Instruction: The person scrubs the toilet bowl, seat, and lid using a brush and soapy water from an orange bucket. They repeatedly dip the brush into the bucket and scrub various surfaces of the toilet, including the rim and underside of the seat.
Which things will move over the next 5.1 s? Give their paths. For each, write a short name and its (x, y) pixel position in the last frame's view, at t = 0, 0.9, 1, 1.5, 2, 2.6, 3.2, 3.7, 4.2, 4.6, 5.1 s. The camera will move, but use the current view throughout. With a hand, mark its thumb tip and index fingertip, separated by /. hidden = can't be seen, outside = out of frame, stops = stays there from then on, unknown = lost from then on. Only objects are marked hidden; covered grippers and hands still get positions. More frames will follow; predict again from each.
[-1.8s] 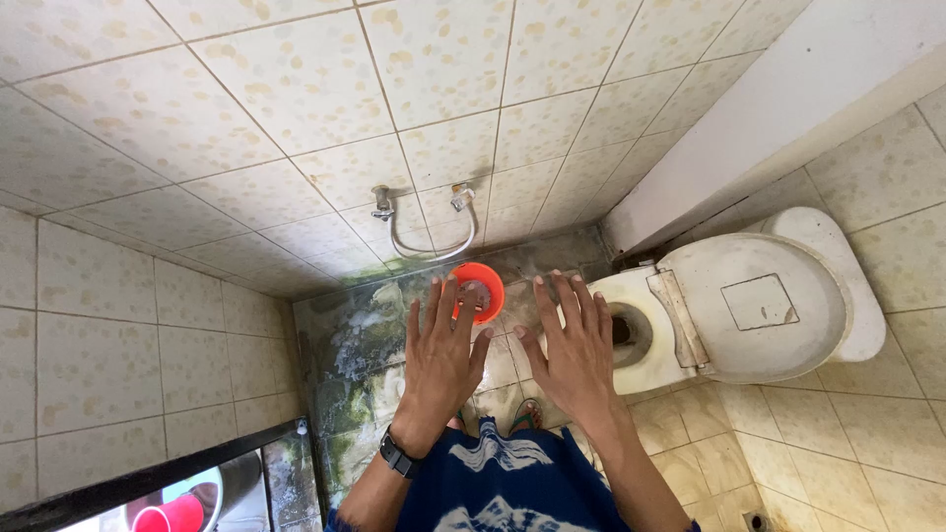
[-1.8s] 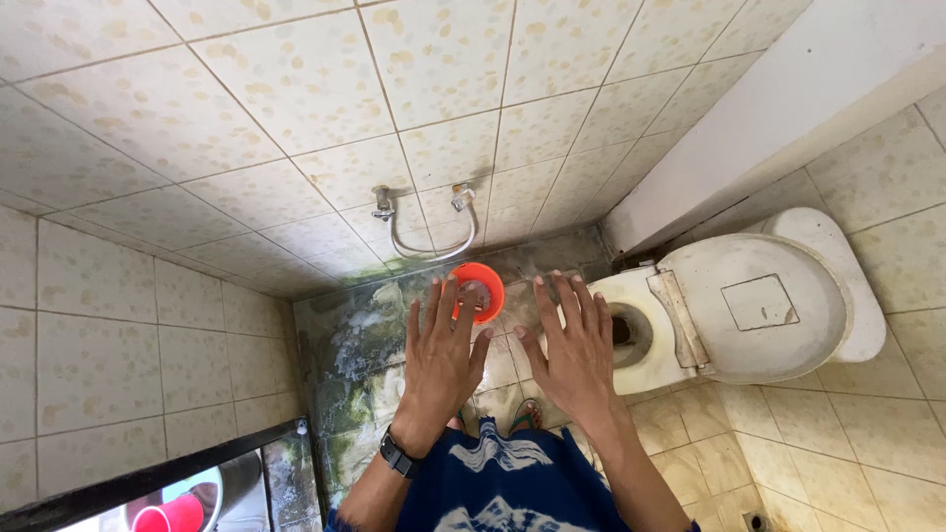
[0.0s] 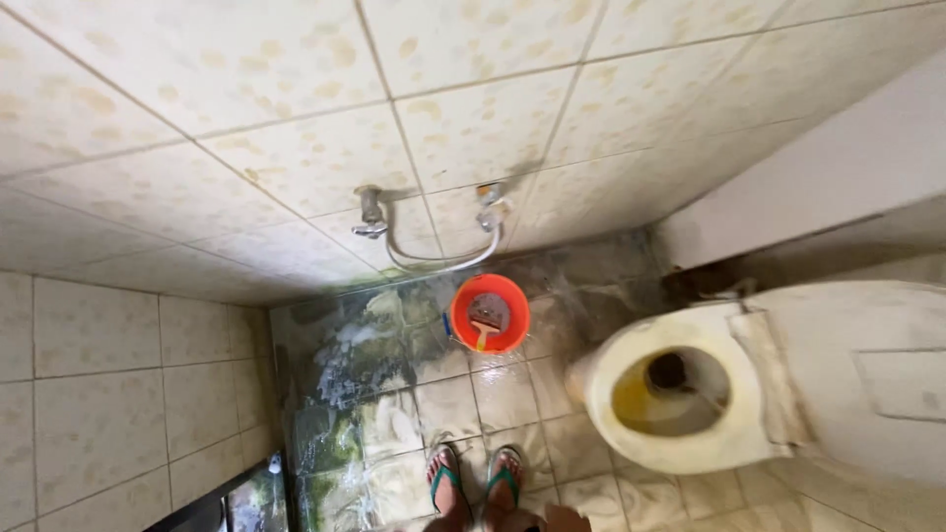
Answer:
orange plastic bucket: (489, 313) (489, 313) (489, 313) (483, 321) (479, 319) (489, 352) hidden outside outside outside outside
wide brush with cream handle: (485, 331) (493, 331) (493, 331) (495, 332) (493, 326) (487, 348) (569, 464) outside (735, 517) stops
left hand: (434, 522)/(415, 520) (464, 341)/(454, 340) (465, 338)/(460, 338) (470, 344)/(464, 342) (464, 331)/(462, 330) (479, 344)/(480, 343) (572, 501)/(580, 497) outside (713, 513)/(713, 509) (635, 457)/(633, 461) (598, 440)/(587, 443)
right hand: (536, 490)/(545, 498) (488, 343)/(498, 343) (488, 344)/(499, 343) (498, 346)/(501, 345) (500, 343)/(502, 337) (482, 359)/(487, 362) (564, 470)/(569, 478) outside (711, 524)/outside stops

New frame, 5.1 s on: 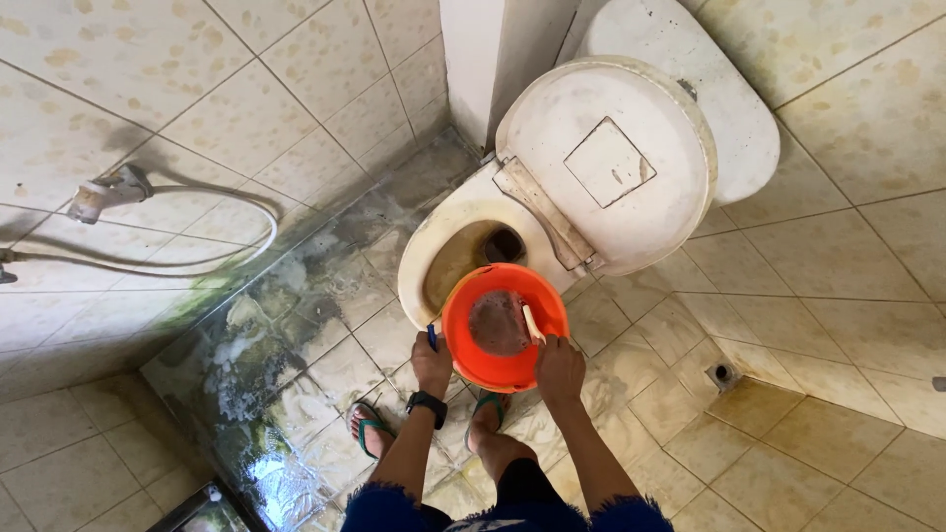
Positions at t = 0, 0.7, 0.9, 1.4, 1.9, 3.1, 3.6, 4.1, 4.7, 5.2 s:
orange plastic bucket: (504, 327) (474, 336) (457, 333) (478, 339) (509, 386) (464, 414) (453, 385) (448, 381) (441, 384) (429, 372)
wide brush with cream handle: (529, 324) (514, 332) (512, 331) (532, 339) (600, 308) (487, 343) (474, 330) (465, 314) (466, 306) (496, 320)
left hand: (439, 333)/(434, 341) (474, 333)/(481, 342) (462, 332)/(469, 327) (463, 340)/(467, 333) (501, 396)/(502, 386) (462, 423)/(463, 417) (460, 391)/(455, 385) (453, 389)/(452, 387) (439, 403)/(433, 401) (455, 420)/(445, 415)
right hand: (537, 341)/(547, 349) (530, 346)/(538, 351) (543, 353)/(544, 357) (570, 368)/(568, 371) (625, 324)/(620, 331) (515, 361)/(515, 363) (504, 335)/(502, 336) (496, 323)/(494, 322) (496, 320)/(493, 320) (525, 325)/(524, 329)

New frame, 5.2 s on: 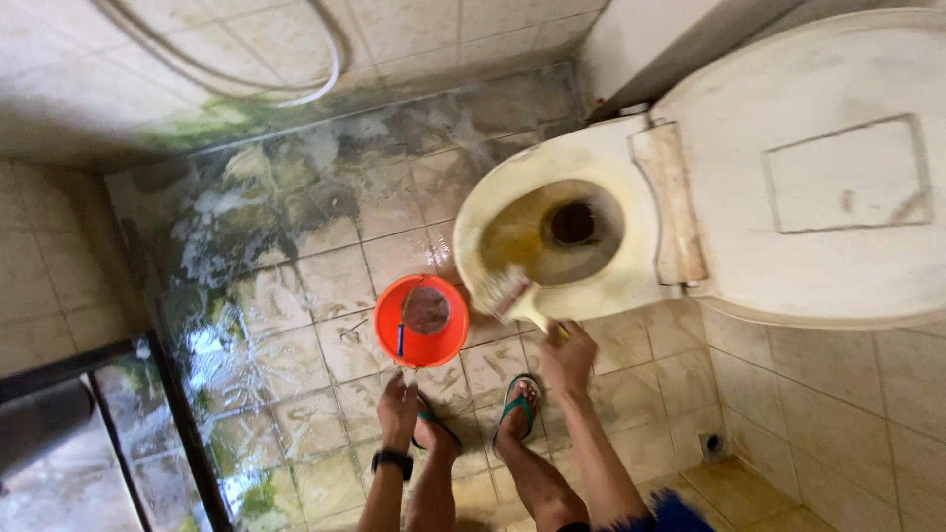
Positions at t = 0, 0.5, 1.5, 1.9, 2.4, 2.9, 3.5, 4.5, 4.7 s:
wide brush with cream handle: (519, 303) (639, 287) (613, 239) (603, 219) (515, 193) (485, 225) (464, 280) (415, 337) (410, 315)
left hand: (412, 383)/(402, 371) (453, 441)/(452, 430) (449, 463)/(452, 455) (429, 448)/(426, 436) (362, 423)/(366, 410) (304, 375)/(312, 364) (391, 344)/(394, 347) (375, 326)/(360, 311) (388, 320)/(371, 310)
right hand: (550, 326)/(545, 329) (632, 333)/(643, 312) (604, 273)/(609, 258) (601, 263)/(608, 242) (519, 227)/(522, 223) (483, 256)/(493, 243) (457, 315)/(467, 301) (403, 370)/(414, 358) (409, 336)/(416, 332)

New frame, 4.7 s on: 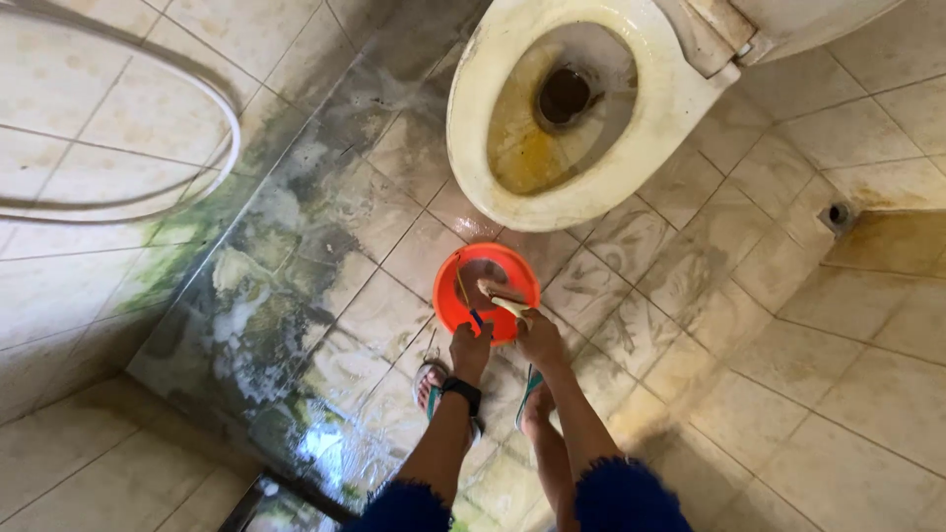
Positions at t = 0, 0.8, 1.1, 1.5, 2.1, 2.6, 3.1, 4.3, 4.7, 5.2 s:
orange plastic bucket: (485, 293) (476, 315) (474, 348) (536, 353) (754, 2) outside outside outside outside outside
wide brush with cream handle: (504, 300) (482, 301) (490, 328) (592, 298) outside outside outside outside outside outside
left hand: (491, 318)/(467, 322) (484, 331)/(489, 338) (484, 363)/(485, 366) (577, 366)/(590, 387) (733, 18)/(747, 44) outside outside outside outside outside
right hand: (518, 318)/(521, 310) (495, 316)/(493, 313) (519, 358)/(514, 346) (645, 372)/(631, 327) outside outside outside outside outside outside

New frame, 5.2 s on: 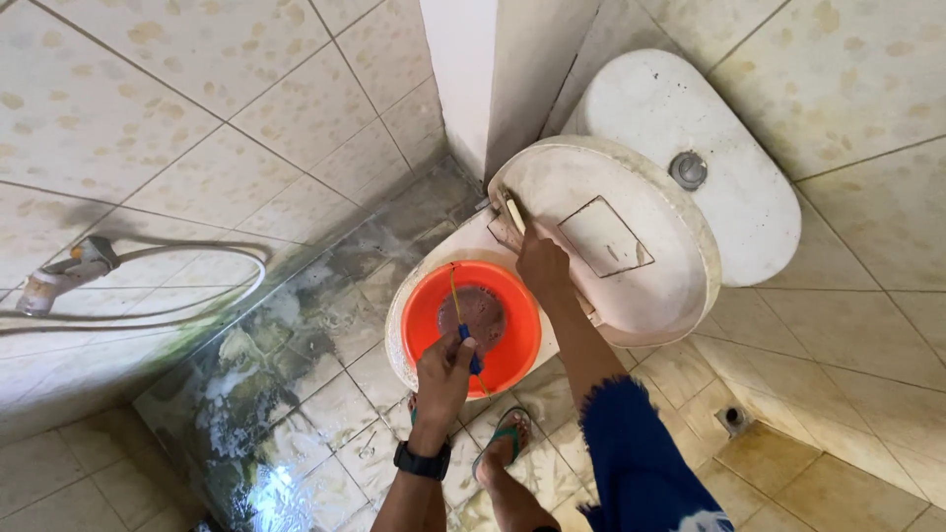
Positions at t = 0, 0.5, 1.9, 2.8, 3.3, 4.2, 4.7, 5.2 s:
orange plastic bucket: (470, 327) (465, 325) (439, 320) (447, 313) (472, 325) (498, 315) (529, 301) (559, 285)
wide brush with cream handle: (513, 211) (524, 225) (553, 258) (550, 271) (508, 342) (539, 325) (679, 289) (686, 243)
left hand: (467, 339)/(479, 352) (465, 340)/(474, 355) (436, 338)/(443, 352) (437, 332)/(443, 343) (477, 335)/(482, 357) (504, 328)/(507, 344) (538, 307)/(543, 315) (559, 277)/(570, 294)
right hand: (525, 247)/(528, 227) (539, 264)/(541, 247) (562, 304)/(560, 288) (557, 304)/(562, 313) (523, 407)/(529, 375) (552, 371)/(549, 353) (668, 346)/(672, 326) (689, 335)/(699, 298)

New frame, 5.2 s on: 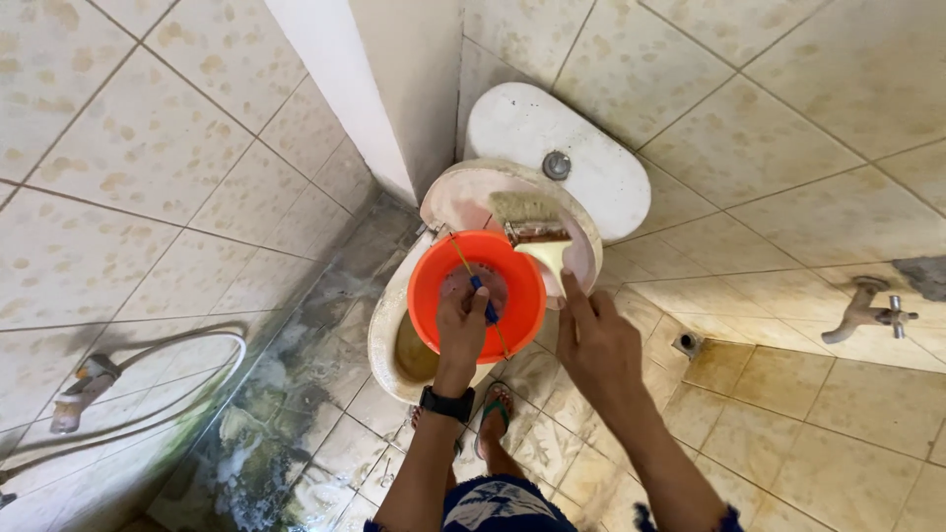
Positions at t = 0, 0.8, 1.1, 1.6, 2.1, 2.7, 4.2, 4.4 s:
orange plastic bucket: (476, 296) (496, 289) (498, 289) (497, 292) (460, 292) (388, 289) (412, 307) (410, 310)
wide brush with cream handle: (540, 239) (589, 264) (613, 298) (600, 309) (561, 243) (520, 205) (472, 222) (479, 205)
left hand: (474, 290)/(487, 301) (497, 282)/(507, 290) (498, 284)/(508, 293) (491, 291)/(500, 297) (464, 286)/(471, 295) (412, 288)/(424, 298) (411, 315)/(420, 328) (409, 322)/(417, 332)
right hand: (565, 305)/(560, 276) (610, 328)/(605, 297) (630, 359)/(630, 334) (605, 368)/(611, 348) (556, 314)/(567, 293) (497, 262)/(519, 238) (483, 264)/(487, 241) (493, 254)/(494, 235)

